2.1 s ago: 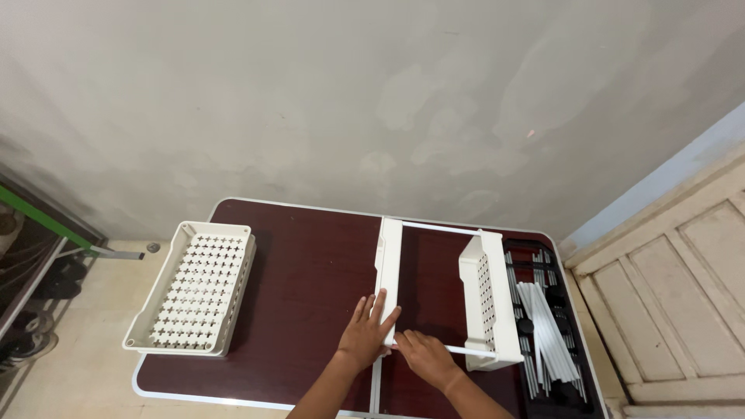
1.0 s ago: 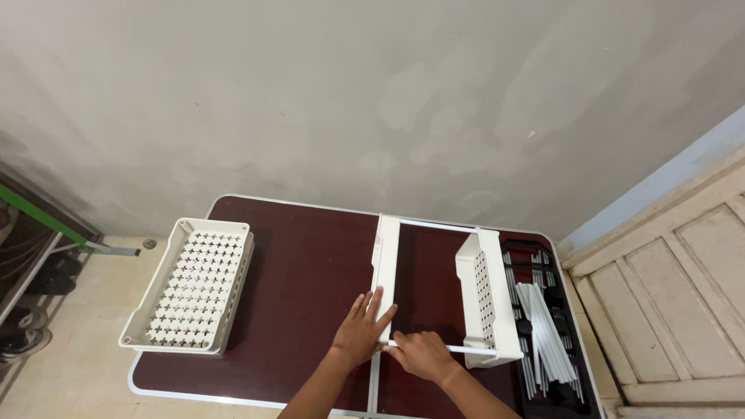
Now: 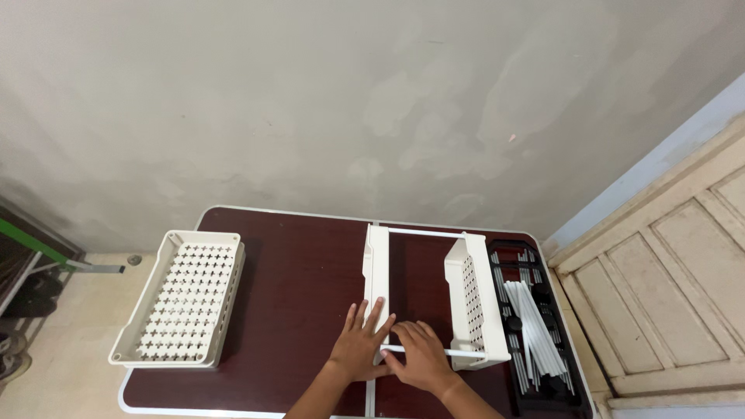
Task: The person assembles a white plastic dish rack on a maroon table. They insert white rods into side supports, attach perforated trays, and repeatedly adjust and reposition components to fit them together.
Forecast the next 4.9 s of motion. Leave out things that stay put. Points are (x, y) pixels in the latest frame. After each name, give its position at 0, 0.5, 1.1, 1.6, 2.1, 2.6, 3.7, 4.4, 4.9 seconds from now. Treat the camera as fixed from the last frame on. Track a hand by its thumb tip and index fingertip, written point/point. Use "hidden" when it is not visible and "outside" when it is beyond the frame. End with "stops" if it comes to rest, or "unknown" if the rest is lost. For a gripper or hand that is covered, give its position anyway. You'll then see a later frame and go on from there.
white perforated tray: (376, 290) (372, 289) (372, 289) (372, 289) (374, 282) (374, 276) (375, 276) (375, 275) (365, 280)
left hand: (392, 369)/(391, 318) (393, 329)/(382, 295) (387, 289)/(373, 258) (395, 277)/(374, 239) (393, 269)/(374, 235) (388, 270)/(374, 233) (388, 271)/(373, 233) (389, 270)/(374, 232) (381, 278)/(372, 238)
right hand: (387, 354)/(396, 328) (399, 318)/(406, 292) (400, 288)/(406, 262) (402, 265)/(405, 243) (390, 245)/(390, 223) (389, 244)/(384, 228) (391, 239)/(389, 229) (389, 242)/(399, 236) (385, 232)/(402, 235)

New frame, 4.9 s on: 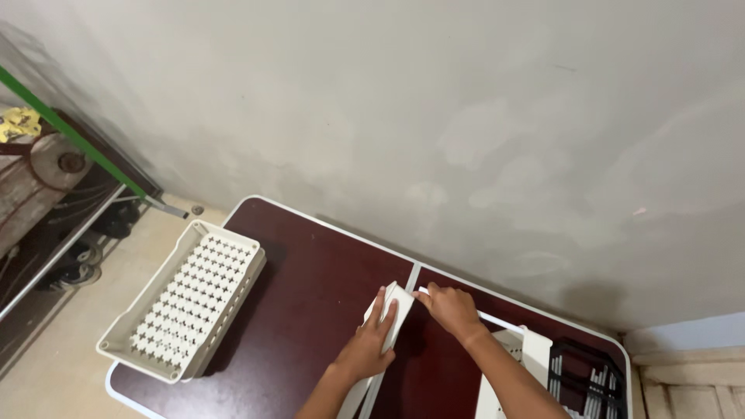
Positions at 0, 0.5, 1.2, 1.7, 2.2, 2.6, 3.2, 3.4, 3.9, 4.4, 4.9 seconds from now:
white perforated tray: (370, 350) (359, 350) (336, 361) (333, 362) (334, 340) (300, 341) (238, 316) (216, 316) (164, 313) (155, 304) (167, 304)
left hand: (389, 356)/(393, 302) (383, 351)/(384, 297) (375, 358)/(373, 296) (379, 386)/(373, 316) outside/(312, 386) outside/(289, 394) (226, 415)/(244, 375) (207, 416)/(224, 374) (160, 407)/(176, 370) (152, 400)/(168, 363) (173, 392)/(186, 359)
right hand: (413, 296)/(434, 303) (414, 298)/(423, 277) (399, 332)/(386, 300) (405, 325)/(393, 306) (413, 331)/(413, 300) (374, 340)/(373, 309) (265, 389)/(257, 351) (242, 387)/(236, 354) (196, 377)/(189, 351) (188, 369)/(181, 345) (197, 366)/(190, 344)

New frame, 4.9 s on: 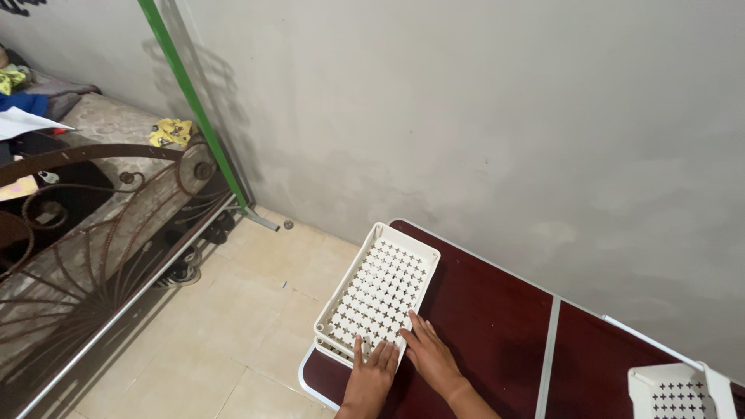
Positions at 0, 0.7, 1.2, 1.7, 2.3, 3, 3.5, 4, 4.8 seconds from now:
white perforated tray: (679, 397) (679, 397) (679, 397) (679, 397) (679, 397) (679, 397) (679, 397) outside outside
left hand: (383, 373)/(394, 345) (388, 372)/(397, 346) (398, 387)/(397, 349) (414, 390)/(413, 346) outside/(500, 381) outside/(579, 417) outside outside outside
right hand: (409, 352)/(402, 331) (412, 352)/(405, 328) (422, 357)/(416, 328) (441, 369)/(446, 342) (522, 416)/(529, 386) outside outside outside outside

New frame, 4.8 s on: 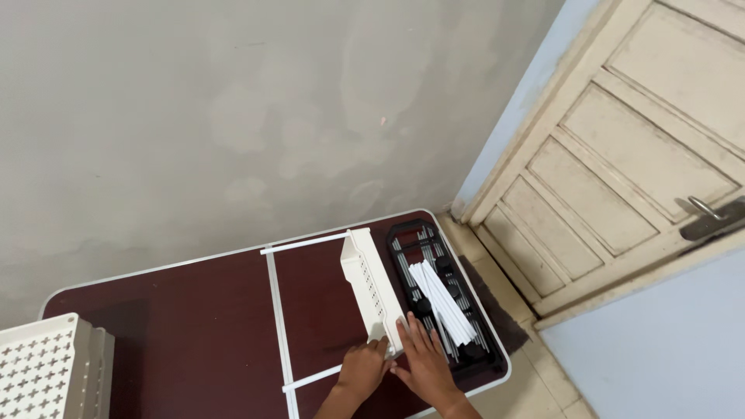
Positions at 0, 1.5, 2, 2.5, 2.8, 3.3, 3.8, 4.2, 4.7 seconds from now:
white rod: (336, 370) (315, 365) (318, 334) (362, 301) (381, 301) (420, 301) (440, 292) hidden hidden
left hand: (393, 363)/(385, 340) (386, 362)/(354, 361) (393, 359)/(370, 314) (363, 323)/(384, 305) (380, 332)/(405, 319) (426, 352)/(432, 318) (450, 340)/(449, 310) (453, 341)/(451, 310) (451, 318)/(447, 290)
right hand: (392, 369)/(400, 320) (379, 366)/(383, 321) (380, 345)/(373, 327) (398, 346)/(399, 327) (404, 357)/(410, 333) (438, 354)/(442, 334) (458, 332)/(459, 317) stops

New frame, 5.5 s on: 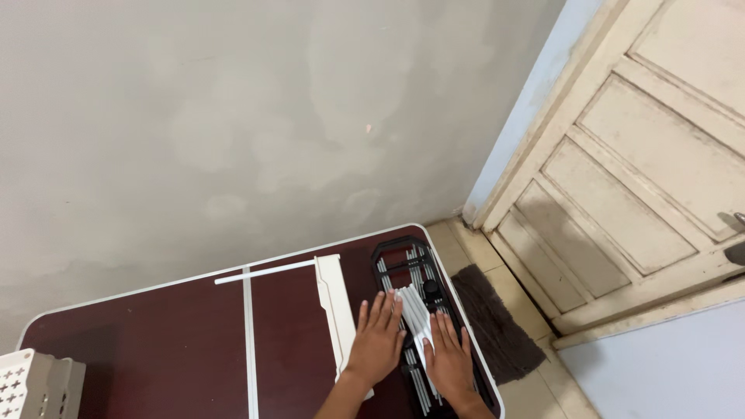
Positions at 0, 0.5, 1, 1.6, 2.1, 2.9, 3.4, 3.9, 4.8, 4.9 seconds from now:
white perforated tray: (339, 322) (339, 322) (339, 322) (332, 313) (333, 313) (325, 330) (329, 350) (321, 350) (322, 360) (322, 360)
white rod: (265, 271) (265, 271) (265, 271) (263, 271) (259, 272) (267, 277) (282, 289) (311, 284) (410, 318) (420, 323)
left hand: (402, 331)/(396, 298) (341, 305)/(337, 271) (311, 286)/(306, 256) (324, 283)/(315, 253) (323, 282)/(318, 249) (301, 284)/(311, 256) (309, 307)/(326, 291) (329, 312)/(346, 298) (409, 357)/(431, 328) (413, 368)/(436, 339)
right hand: (426, 341)/(435, 316) (391, 315)/(401, 290) (340, 302)/(352, 275) (318, 302)/(327, 275) (325, 302)/(331, 276) (335, 306)/(340, 286) (355, 327)/(354, 309) (338, 325)/(345, 304) (438, 359)/(442, 345) (444, 366)/(448, 354)

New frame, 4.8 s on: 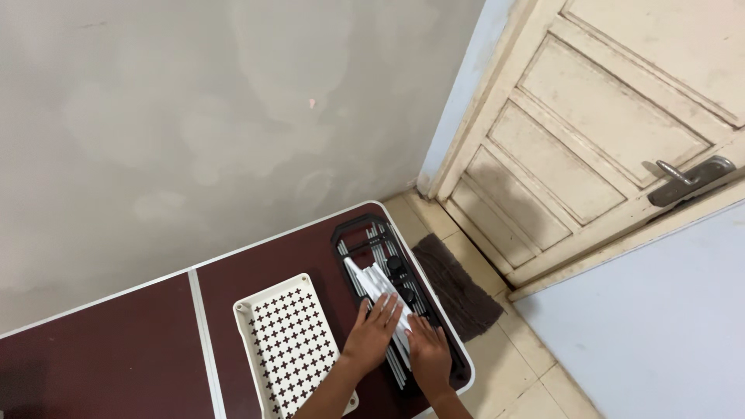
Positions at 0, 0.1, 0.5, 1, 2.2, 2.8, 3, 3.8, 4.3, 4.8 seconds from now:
white perforated tray: (292, 351) (292, 351) (292, 351) (292, 351) (300, 351) (288, 352) (272, 353) (216, 355) (165, 375) (97, 401)
left hand: (381, 335)/(399, 303) (386, 344)/(406, 312) (396, 352)/(408, 322) (385, 357)/(392, 326) outside/(324, 406) outside/(292, 401) outside/(281, 405) outside outside outside
right hand: (409, 331)/(411, 318) (416, 337)/(419, 324) (420, 344)/(423, 329) (416, 343)/(420, 326) (341, 413)/(330, 403) outside/(316, 412) outside/(304, 411) outside outside outside

